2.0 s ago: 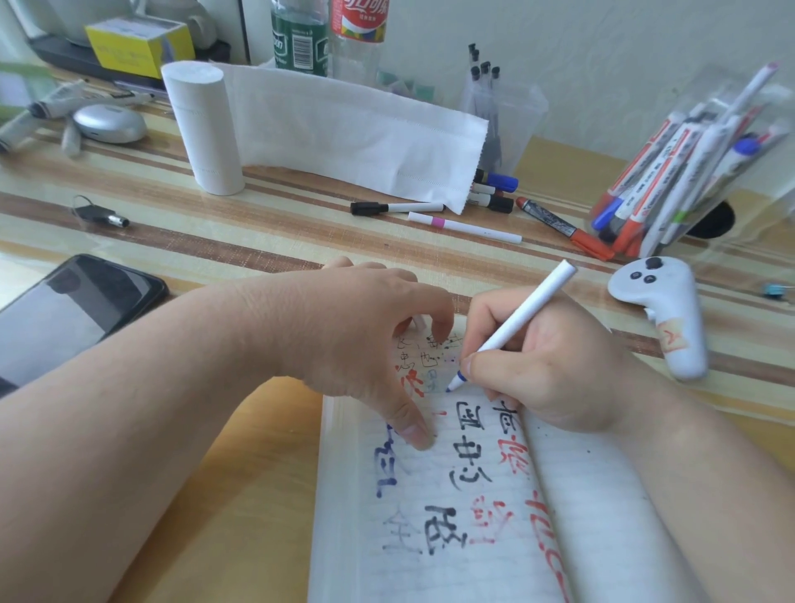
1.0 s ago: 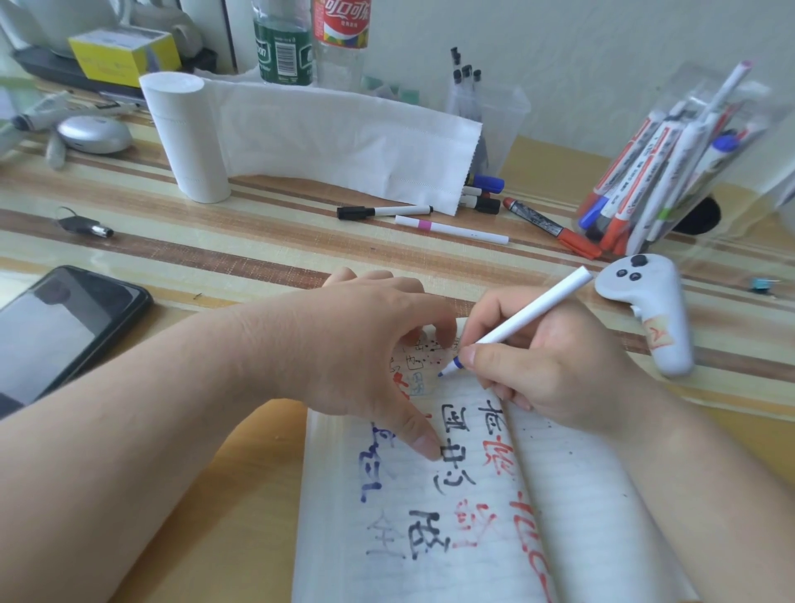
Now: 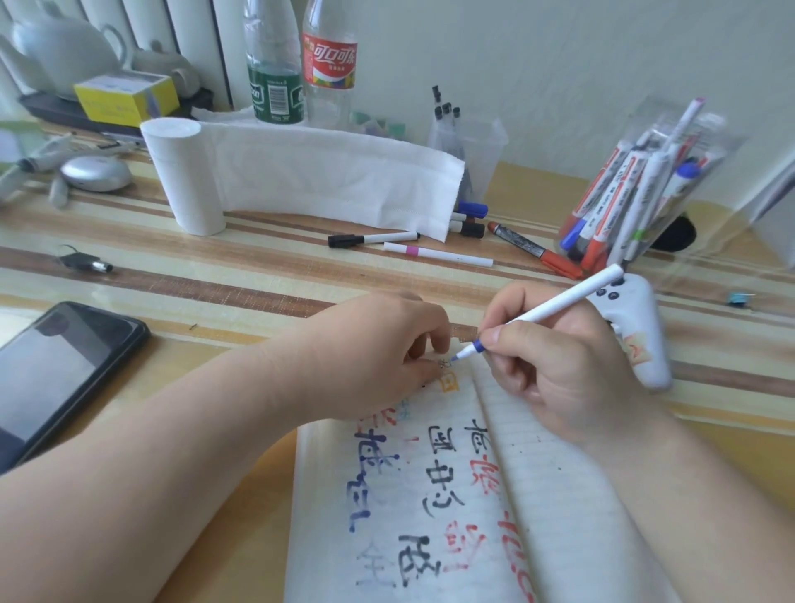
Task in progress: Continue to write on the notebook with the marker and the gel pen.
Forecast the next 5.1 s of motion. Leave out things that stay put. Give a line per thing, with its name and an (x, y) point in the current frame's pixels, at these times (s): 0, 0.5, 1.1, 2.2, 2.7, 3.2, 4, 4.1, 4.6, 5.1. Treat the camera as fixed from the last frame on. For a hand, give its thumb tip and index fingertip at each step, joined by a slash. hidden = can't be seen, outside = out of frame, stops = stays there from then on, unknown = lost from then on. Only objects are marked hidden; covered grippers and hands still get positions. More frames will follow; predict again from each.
thin white pen with blue band: (538, 313) (558, 323) (564, 317) (534, 262) (775, 2) (668, 112) hidden hidden hidden hidden
thin white pen with magenta band: (439, 255) (439, 255) (439, 255) (439, 255) (439, 255) (439, 255) (449, 261) (463, 258) (524, 280) (533, 294)
left hand: (438, 357)/(443, 346) (432, 281)/(442, 294) (451, 288)/(457, 307) (470, 314)/(469, 299) (458, 317)/(460, 288) (456, 299)/(460, 296) (421, 289)/(439, 303) (419, 290)/(432, 286) (476, 310)/(439, 353) (487, 317)/(432, 365)
right hand: (489, 340)/(492, 344) (507, 315)/(487, 308) (504, 305)/(512, 307) (561, 237)/(534, 259) outside (714, 44)/(701, 35) (460, 273)/(457, 249) (469, 268)/(466, 258) (508, 269)/(502, 283) (489, 271)/(465, 316)

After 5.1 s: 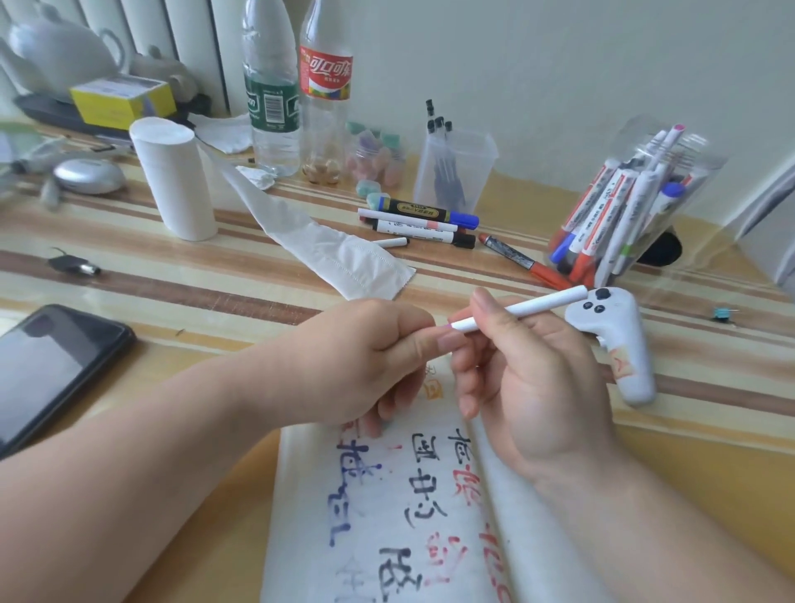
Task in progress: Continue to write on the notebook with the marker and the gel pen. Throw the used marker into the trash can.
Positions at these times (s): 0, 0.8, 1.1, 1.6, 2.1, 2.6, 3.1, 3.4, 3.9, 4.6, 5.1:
thin white pen with magenta band: (509, 312) (489, 351) (471, 360) (467, 368) (476, 357) (499, 345) (516, 338) (527, 335) (507, 343) (245, 283) hidden
left hand: (464, 333)/(412, 380) (409, 515)/(422, 389) (426, 506)/(425, 391) (423, 506)/(421, 392) (425, 506)/(425, 388) (426, 507)/(417, 388) (438, 503)/(409, 389) (447, 501)/(420, 384) (457, 392)/(432, 392) (169, 373)/(159, 416) unknown
right hand: (468, 288)/(444, 332) (446, 380)/(441, 385) (432, 393)/(431, 397) (432, 398)/(433, 406) (434, 384)/(435, 396) (455, 374)/(456, 383) (462, 356)/(462, 358) (468, 352)/(469, 350) (438, 349)/(449, 372) outside/(316, 475) unknown

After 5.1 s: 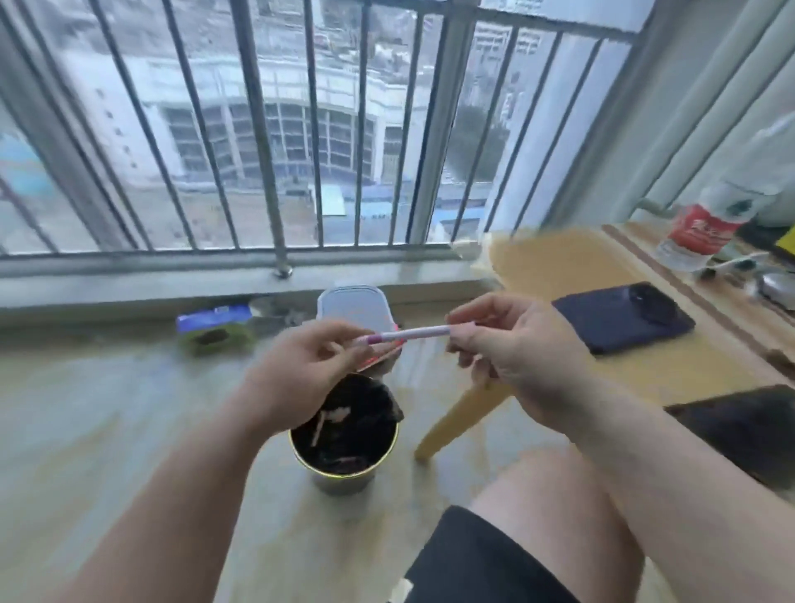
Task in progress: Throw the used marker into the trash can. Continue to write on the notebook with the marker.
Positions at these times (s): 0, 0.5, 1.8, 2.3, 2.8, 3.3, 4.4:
thin white pen with magenta band: (405, 334) (350, 375) hidden hidden hidden hidden hidden
left hand: (371, 347)/(382, 344) (303, 347)/(306, 352) outside outside outside outside outside
right hand: (447, 334)/(450, 329) (364, 363)/(358, 366) outside outside outside outside outside

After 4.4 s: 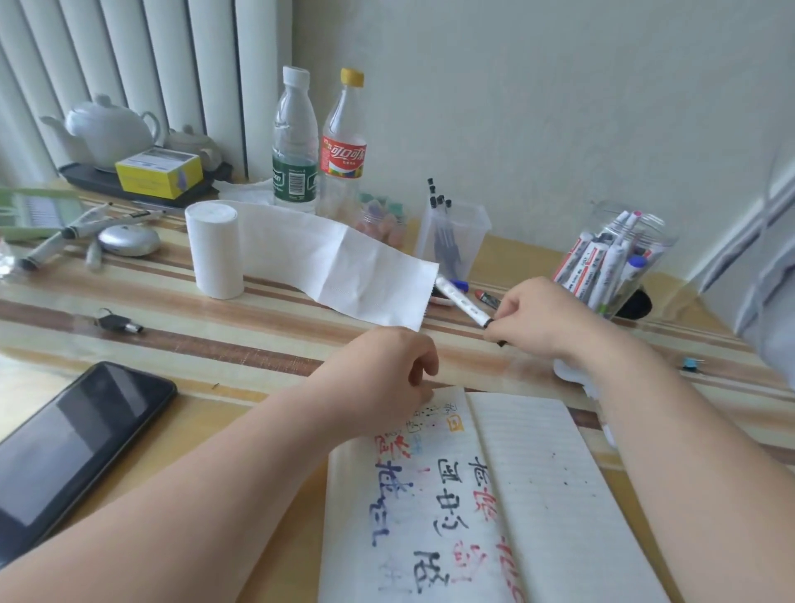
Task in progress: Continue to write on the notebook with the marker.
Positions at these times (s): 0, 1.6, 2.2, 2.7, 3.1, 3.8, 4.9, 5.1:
white marker with black cap: (467, 306) (518, 404) (498, 395) (496, 403) (504, 397) (537, 382) (519, 345) (599, 265)
left hand: (432, 381)/(435, 367) (442, 499)/(468, 420) (434, 524)/(459, 418) unknown
right hand: (489, 336)/(498, 338) (476, 429)/(470, 418) (456, 415)/(460, 418) (451, 428)/(456, 432) (462, 424)/(466, 426) (485, 391)/(487, 385) (524, 333)/(519, 344) (599, 251)/(606, 275)

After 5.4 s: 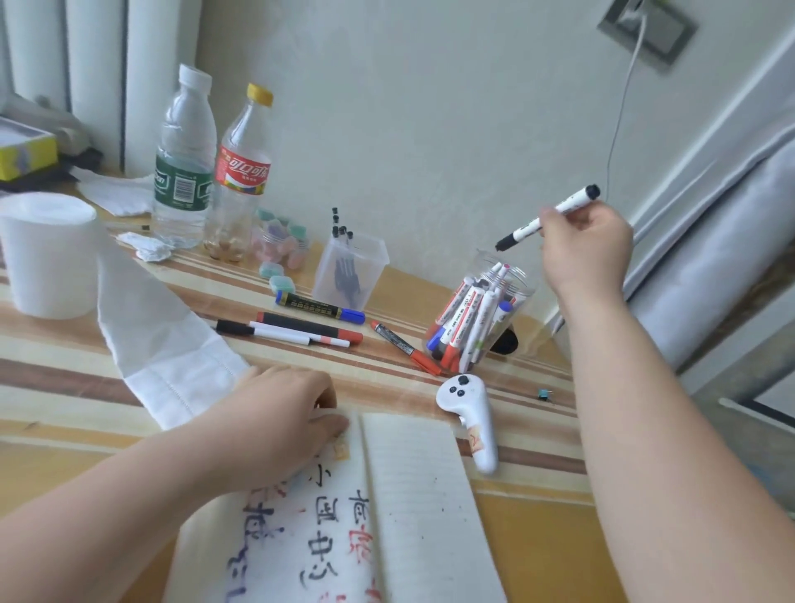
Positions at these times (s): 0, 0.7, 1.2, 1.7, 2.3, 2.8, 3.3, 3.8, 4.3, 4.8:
white marker with black cap: (548, 218) (503, 240) (484, 270) hidden hidden hidden hidden hidden hidden hidden
dark gray marker with red ends: (309, 328) (309, 328) (309, 328) (309, 328) (307, 326) (397, 325) (407, 397) (481, 387) (433, 408) (409, 412)
left hand: (353, 399)/(330, 407) (360, 392)/(355, 387) (358, 398)/(353, 394) (358, 412)/(364, 405) (312, 384)/(348, 362) (342, 377)/(342, 363) (359, 419)/(327, 431) (347, 400)/(319, 413) (360, 527)/(374, 422) (361, 528)/(372, 426)
right hand: (548, 205)/(544, 218) (516, 231)/(521, 204) (504, 253)/(491, 254) (418, 277)/(407, 273) (347, 333)/(324, 312) (353, 355)/(361, 353) (357, 391)/(374, 409) (448, 368)/(459, 378) (388, 436)/(387, 429) (365, 441)/(368, 444)

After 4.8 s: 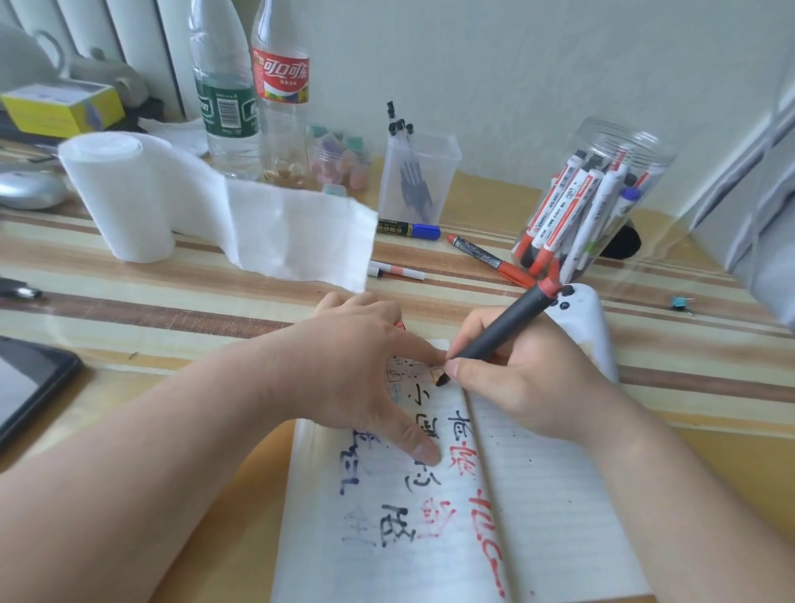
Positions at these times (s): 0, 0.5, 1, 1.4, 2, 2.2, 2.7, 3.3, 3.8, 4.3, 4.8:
dark gray marker with red ends: (501, 329) (499, 333) (531, 311) (522, 323) (493, 337) (488, 325) (480, 290) (713, 62) (636, 90) (604, 142) (582, 140)
red marker with black label: (491, 260) (491, 260) (491, 260) (491, 260) (491, 260) (491, 260) (491, 260) (491, 260) (491, 260) (491, 260) (473, 244)
left hand: (451, 456)/(458, 349) (450, 455)/(456, 348) (451, 466)/(462, 263) (446, 465)/(475, 280) (432, 349)/(454, 275) (411, 327)/(439, 277) (421, 333)/(425, 310) (420, 326)/(434, 309) (416, 324)/(428, 318) (424, 329)/(434, 331) (395, 342)/(410, 337)
right hand: (449, 365)/(453, 367) (451, 370)/(454, 373) (466, 332)/(468, 323) (470, 328)/(449, 323) (452, 353)/(450, 326) (443, 326)/(444, 325) (478, 289)/(477, 284) (765, 40)/outside (670, 45)/(672, 32) (634, 111)/(628, 146) (495, 268)/(484, 268)

